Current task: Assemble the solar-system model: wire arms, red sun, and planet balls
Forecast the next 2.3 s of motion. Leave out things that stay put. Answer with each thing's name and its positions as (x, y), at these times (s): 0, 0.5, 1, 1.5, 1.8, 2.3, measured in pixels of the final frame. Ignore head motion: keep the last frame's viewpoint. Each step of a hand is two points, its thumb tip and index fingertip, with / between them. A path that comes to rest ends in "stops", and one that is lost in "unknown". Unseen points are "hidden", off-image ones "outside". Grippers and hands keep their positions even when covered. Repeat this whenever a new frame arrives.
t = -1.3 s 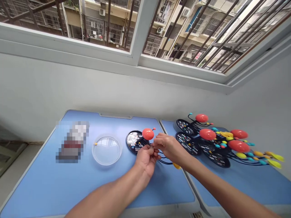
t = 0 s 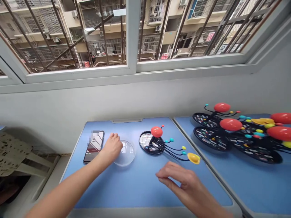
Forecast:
small orange planet ball: (127, 152) (143, 155) (157, 163) hidden hidden hidden
left hand: (114, 147)/(117, 153) (146, 156)/(144, 160) (160, 165)/(163, 164) (158, 142)/(163, 144) (160, 142)/(162, 142) (161, 143)/(161, 143)
right hand: (160, 176)/(158, 183) (156, 167)/(150, 163) (157, 164)/(153, 164) (175, 145)/(173, 145) (166, 138)/(165, 139) (161, 140)/(163, 141)

